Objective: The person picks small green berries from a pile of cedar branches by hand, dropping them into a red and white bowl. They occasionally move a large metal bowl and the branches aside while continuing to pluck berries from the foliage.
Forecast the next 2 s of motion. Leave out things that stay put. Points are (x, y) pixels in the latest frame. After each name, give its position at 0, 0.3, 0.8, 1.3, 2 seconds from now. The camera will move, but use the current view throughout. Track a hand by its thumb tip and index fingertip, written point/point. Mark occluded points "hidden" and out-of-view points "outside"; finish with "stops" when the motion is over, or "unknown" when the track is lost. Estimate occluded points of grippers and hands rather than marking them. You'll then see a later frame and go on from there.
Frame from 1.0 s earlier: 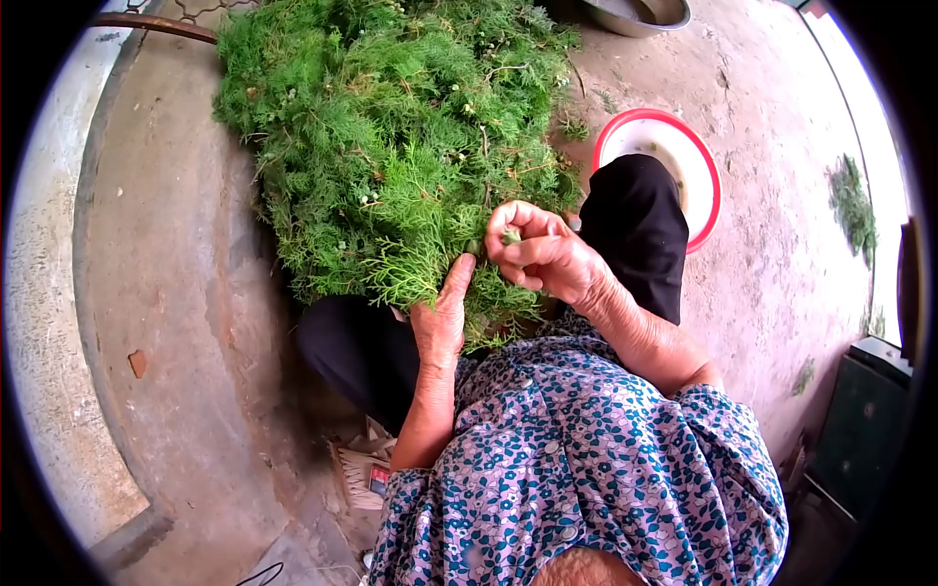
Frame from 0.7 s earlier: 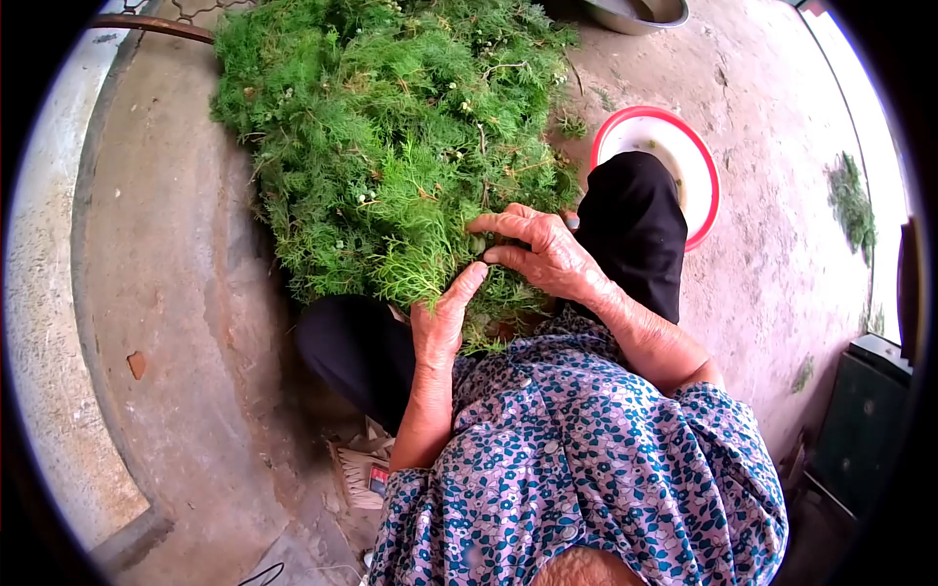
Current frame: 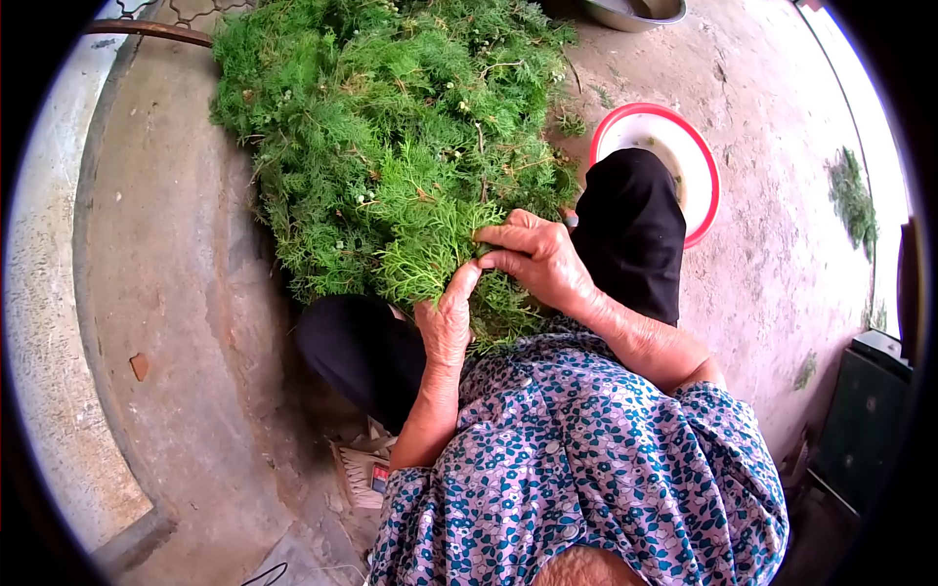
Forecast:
leafy green cedar branch: (447, 267) (448, 266) (450, 256) (457, 255) (397, 276)
handful of small green berries: hidden hidden (515, 232) (702, 173) hidden
left hand: (482, 271)/(469, 256) (470, 263)/(463, 243) (486, 253)/(476, 235) (396, 240)/(422, 226) (361, 263)/(364, 290)
right hand: (489, 266)/(482, 235) (496, 258)/(488, 233) (520, 241)/(513, 226) (711, 154)/(700, 144) (689, 159)/(679, 151)

